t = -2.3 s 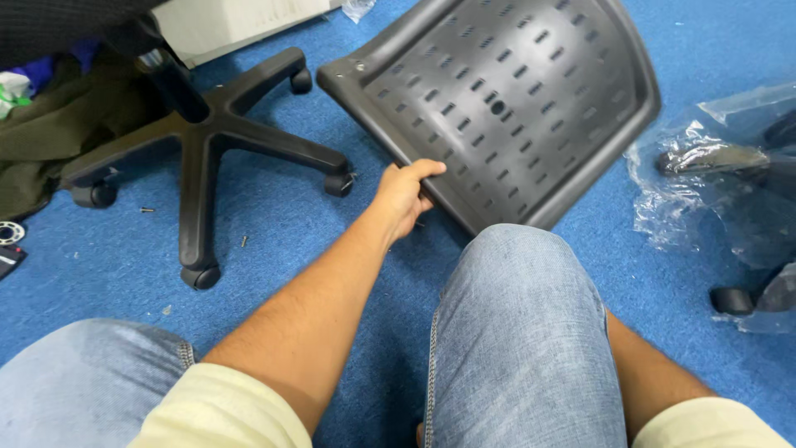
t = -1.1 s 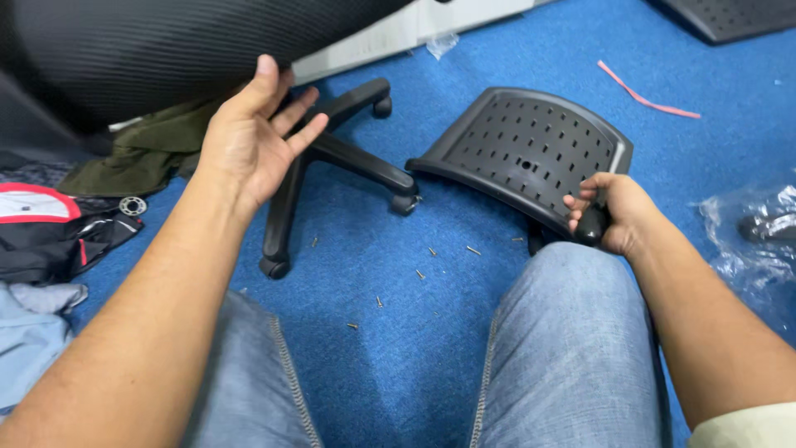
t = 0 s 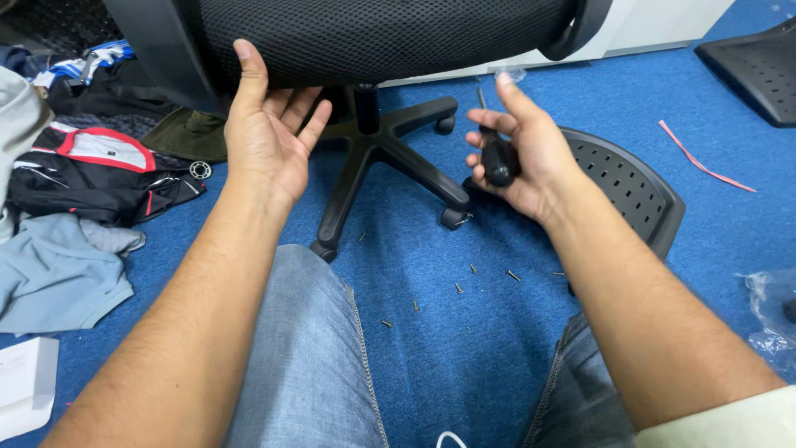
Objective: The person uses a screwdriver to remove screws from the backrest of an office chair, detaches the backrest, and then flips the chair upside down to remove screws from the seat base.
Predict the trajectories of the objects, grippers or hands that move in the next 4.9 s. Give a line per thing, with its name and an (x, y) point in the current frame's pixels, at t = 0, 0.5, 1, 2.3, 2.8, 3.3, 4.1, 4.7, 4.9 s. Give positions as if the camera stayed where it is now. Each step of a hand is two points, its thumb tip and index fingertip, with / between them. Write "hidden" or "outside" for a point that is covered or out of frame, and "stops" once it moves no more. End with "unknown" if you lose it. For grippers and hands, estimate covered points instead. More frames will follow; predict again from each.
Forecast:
black wheeled office chair: (363, 56) (356, 60) (352, 69) (354, 70) (343, 89) (334, 112) (339, 125) (344, 132) (343, 135)
black-handled screwdriver: (495, 147) (467, 97) (475, 104) (507, 95) (463, 121) (385, 103) (405, 168) (428, 157) (427, 159)
left hand: (238, 51)/(285, 57) (246, 90)/(255, 86) (259, 211)/(233, 191) unknown
right hand: (505, 80)/(468, 120) outside/(449, 63) outside/(454, 72) (556, 2)/(496, 57) (526, 63)/(455, 75) (395, 65)/(383, 76) (370, 165)/(384, 168) (405, 197)/(431, 175) (407, 203)/(433, 175)

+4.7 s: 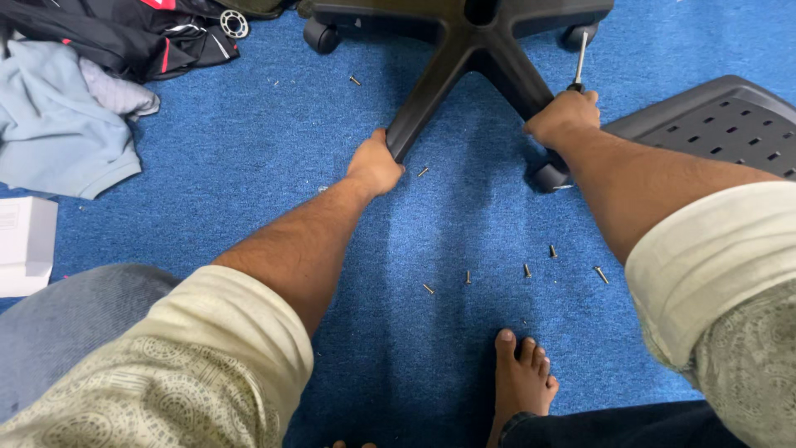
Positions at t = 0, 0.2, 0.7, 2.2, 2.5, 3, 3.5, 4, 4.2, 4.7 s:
black wheeled office chair: (480, 15) (477, 19) (482, 23) outside outside outside outside (536, 8) outside outside
black-handled screwdriver: (576, 85) (573, 87) (554, 101) hidden (570, 159) (560, 137) (601, 167) (602, 192) (605, 217) (605, 217)
left hand: (400, 168)/(386, 135) (392, 169)/(381, 141) (382, 168)/(378, 147) (366, 207)/(359, 187) (377, 192)/(367, 175) (432, 142)/(406, 112) (468, 148)/(442, 141) (513, 144)/(502, 145) (512, 101)/(510, 107) (492, 72)/(511, 94)
right hand: (523, 132)/(566, 111) (523, 140)/(569, 111) (526, 160)/(555, 137) (526, 185)/(560, 156) (511, 144)/(533, 142) (525, 116)/(524, 122) (560, 160)/(571, 164) (590, 203)/(596, 201) (561, 142)/(574, 122) outside

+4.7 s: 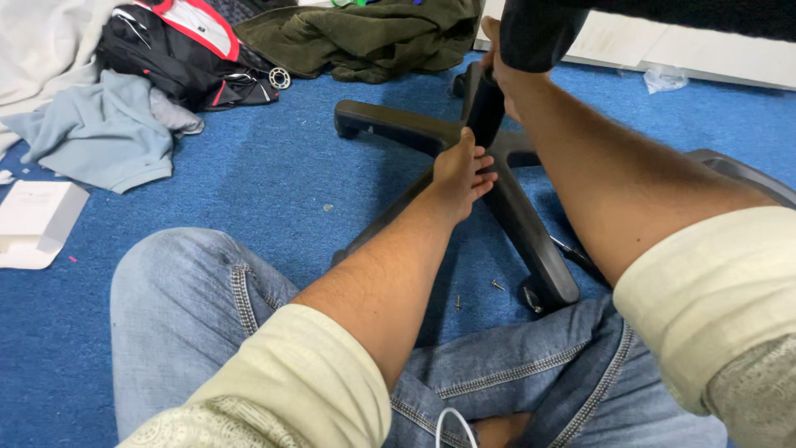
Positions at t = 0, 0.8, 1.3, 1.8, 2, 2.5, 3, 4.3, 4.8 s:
black wheeled office chair: (529, 44) (501, 47) outside outside outside (616, 3) outside outside outside
left hand: (467, 130)/(486, 151) (447, 77)/(482, 59) outside outside outside outside outside outside outside
right hand: (485, 20)/(487, 54) outside/(486, 12) outside outside outside (534, 47)/(520, 33) (724, 152)/(792, 109) (695, 112)/(676, 116) (656, 112)/(671, 107)

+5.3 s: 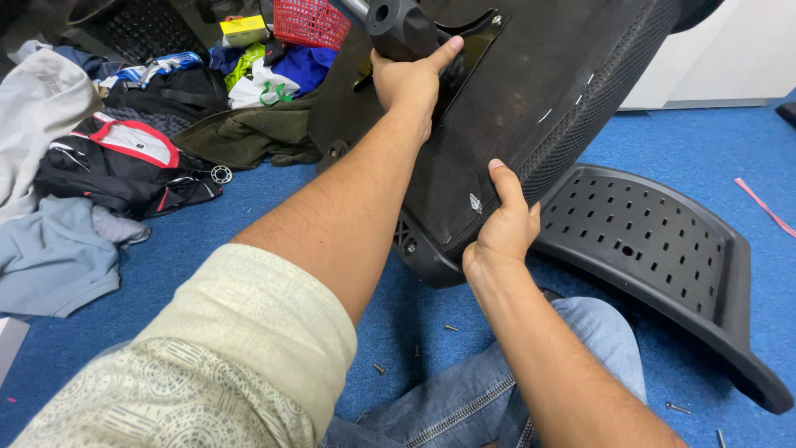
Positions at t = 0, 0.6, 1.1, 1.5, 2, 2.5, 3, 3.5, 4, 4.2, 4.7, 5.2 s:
black perforated plastic backrest: (634, 239) (634, 239) (634, 239) (634, 239) (634, 239) (634, 239) (634, 239) (634, 239) (634, 239) (634, 239) (634, 239) (640, 256)
black wheeled office chair: (454, 68) (459, 80) (456, 81) (447, 79) (423, 79) (385, 129) (397, 166) (385, 147) (393, 146) (389, 154) (384, 164) (383, 156)
left hand: (457, 40)/(396, 36) (445, 25)/(403, 21) (445, 35)/(401, 22) (441, 34)/(402, 25) (421, 31)/(390, 16) (395, 86)/(372, 71) (406, 130)/(384, 97) (385, 117)/(365, 86) (394, 147)/(359, 94) (394, 196)/(373, 158) (379, 230)/(402, 270) (379, 224)/(385, 223)
right hand: (498, 164)/(512, 154) (578, 146)/(535, 150) (542, 148)/(523, 140) (549, 152)/(528, 135) (506, 163)/(480, 148) (434, 223)/(410, 207) (420, 257)/(395, 246) (383, 233)/(357, 228) (394, 236)/(369, 228) (403, 233)/(378, 230) (406, 237)/(399, 262) (589, 247)/(546, 262)

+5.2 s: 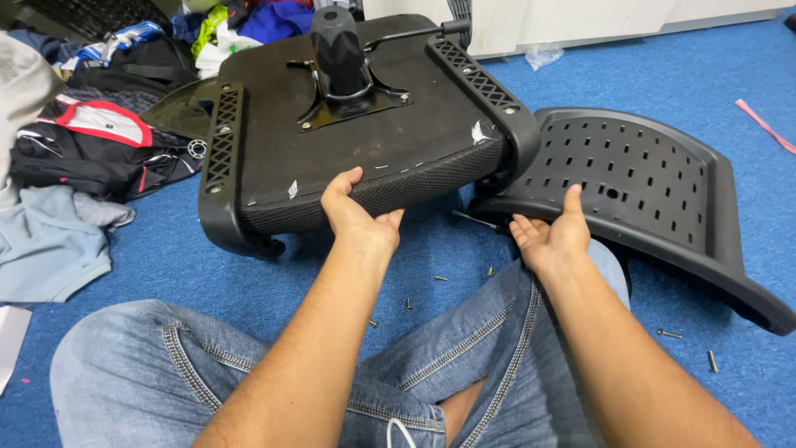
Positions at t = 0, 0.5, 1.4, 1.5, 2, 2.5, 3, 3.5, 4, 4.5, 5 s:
black perforated plastic backrest: (624, 184) (619, 168) (645, 150) stops
black wheeled office chair: (346, 90) (346, 80) (351, 88) (352, 86) (360, 108) (362, 131) (355, 133) stops
left hand: (358, 170)/(367, 171) (346, 148)/(356, 147) (355, 172)/(361, 170) (355, 171)/(363, 168) (345, 204)/(368, 212) (356, 242)/(367, 238) (341, 251)/(360, 250) (458, 226)/(460, 256) (502, 169)/(507, 176) (340, 220)/(356, 220) (386, 277)/(382, 242)
right hand: (578, 185)/(537, 205) (575, 190)/(557, 197) (578, 173)/(555, 190) (564, 170)/(525, 197) (482, 160)/(455, 167) (487, 205)/(466, 205) (485, 214)/(454, 229) (558, 233)/(538, 250) (611, 227)/(605, 240) (496, 290)/(477, 291) (506, 273)/(481, 273)

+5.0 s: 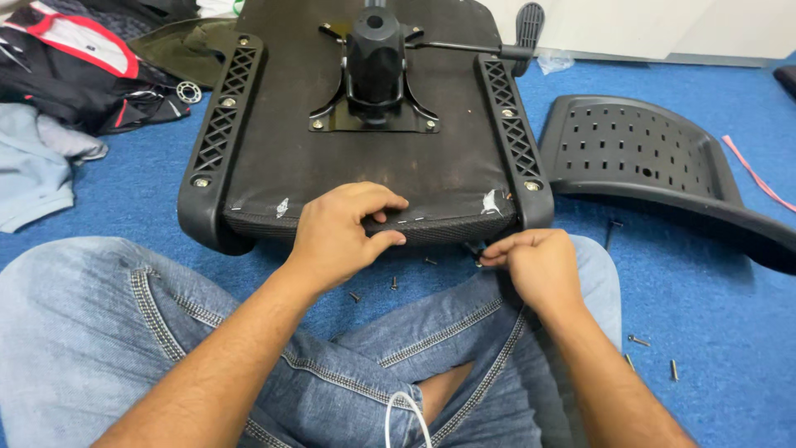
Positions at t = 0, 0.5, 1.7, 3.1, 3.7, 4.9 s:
black-handled screwdriver: (473, 251) (473, 251) hidden (471, 282) (456, 243) (496, 49)
left hand: (401, 243)/(401, 207) (417, 238)/(411, 213) (473, 299)/(479, 277) (386, 308)/(381, 318) (406, 277)/(414, 301) (439, 140)/(431, 134)
right hand: (516, 255)/(490, 253) (443, 271)/(439, 253) (465, 283)/(483, 245) (393, 323)/(388, 308) (521, 196)/(500, 187) outside

